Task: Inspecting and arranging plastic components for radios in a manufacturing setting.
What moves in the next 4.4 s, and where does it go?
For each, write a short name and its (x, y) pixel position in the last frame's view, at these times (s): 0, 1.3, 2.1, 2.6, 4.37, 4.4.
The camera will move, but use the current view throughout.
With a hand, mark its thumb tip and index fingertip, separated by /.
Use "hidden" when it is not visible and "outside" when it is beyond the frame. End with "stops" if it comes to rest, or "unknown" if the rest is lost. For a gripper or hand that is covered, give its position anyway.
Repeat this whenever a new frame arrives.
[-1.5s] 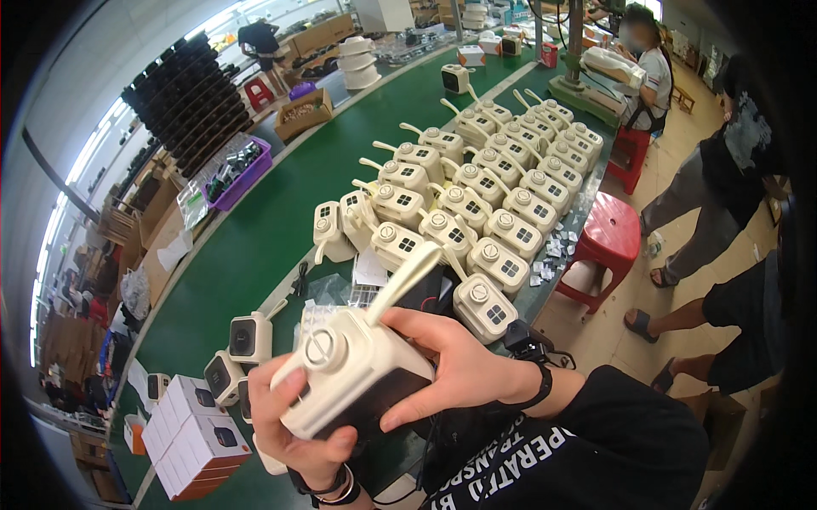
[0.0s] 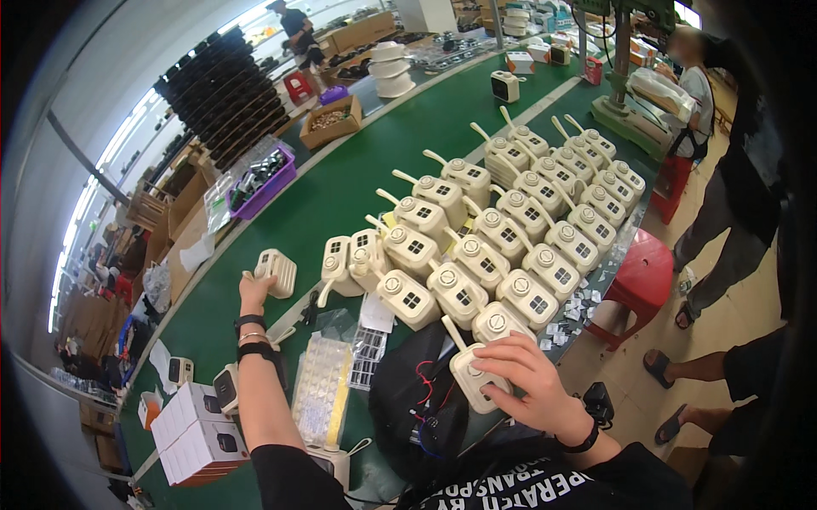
cream portable radio with strap: (483, 376) outside (269, 509) (279, 499) hidden hidden
cream portable radio with strap: (274, 273) (395, 212) stops
left hand: (277, 275)/(261, 269) (356, 487)/(278, 416) (277, 446)/(275, 404) (271, 426)/(274, 400) (302, 384)/(280, 352) (303, 382)/(283, 351)
right hand: (488, 390)/(480, 365) (384, 482)/(361, 401) (362, 456)/(338, 408) (361, 444)/(337, 396) (365, 414)/(349, 360) (373, 403)/(349, 356)

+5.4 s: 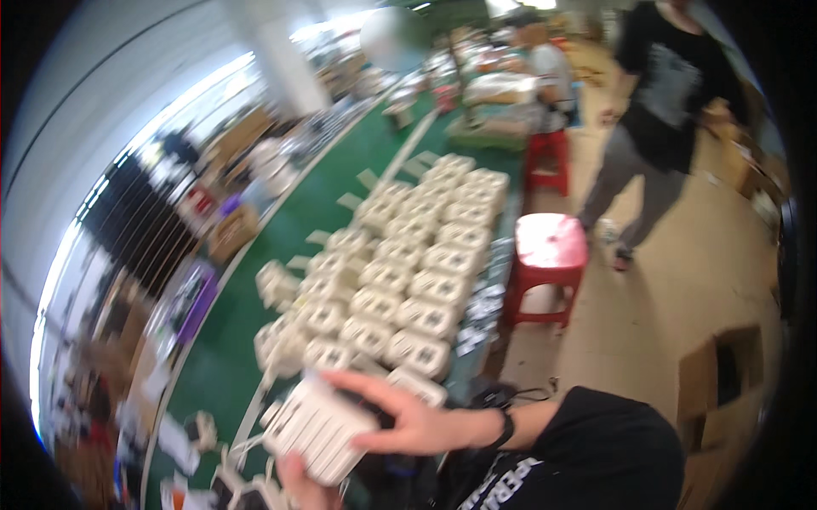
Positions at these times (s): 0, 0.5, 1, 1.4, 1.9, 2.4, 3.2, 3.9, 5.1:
cream portable radio with strap: (319, 428) (330, 433) (363, 355) (407, 164) (400, 172) stops
cream portable radio with strap: (200, 431) (200, 431) (200, 431) (200, 431) (208, 402) (229, 417) (327, 470) (319, 493) (489, 179)
left hand: (284, 455)/(291, 426) (308, 460)/(296, 428) (327, 430)/(301, 396) (175, 427)/(167, 431) (212, 406)/(192, 411) (268, 381)/(245, 362) outside/(258, 454) (305, 506)/(282, 457) (211, 456)/(192, 457)
right hand: (358, 442)/(335, 373) (360, 420)/(332, 362) (378, 344)/(355, 313) (404, 164)/(418, 151) (402, 164)/(404, 161) (392, 283)/(383, 267) (365, 497)/(318, 428) (340, 497)/(297, 456) (504, 177)/(504, 170)

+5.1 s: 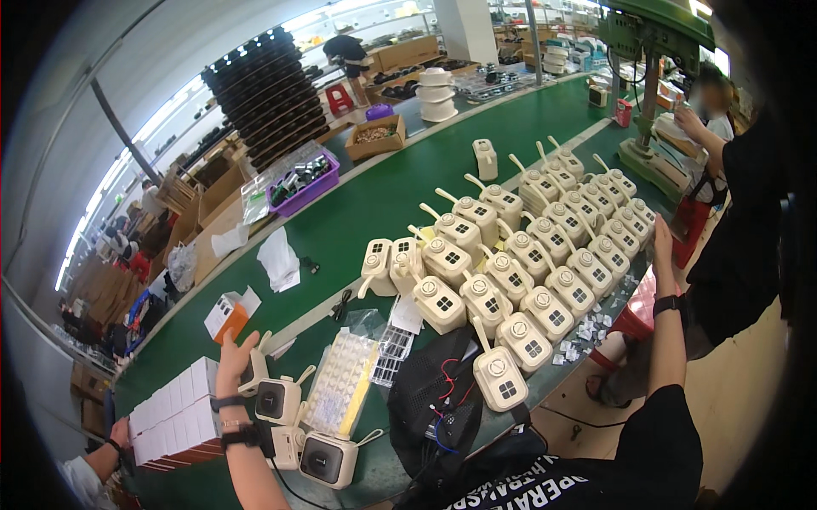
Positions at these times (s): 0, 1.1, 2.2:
cream portable radio with strap: (641, 213) (670, 223) (670, 223)
cream portable radio with strap: (253, 370) (360, 360) (363, 381)
left hand: (254, 335)/(232, 326) (412, 450)/(388, 381) (386, 437)/(364, 383)
right hand: (655, 219)/(656, 212) (451, 435)/(399, 370) (424, 466)/(411, 394)

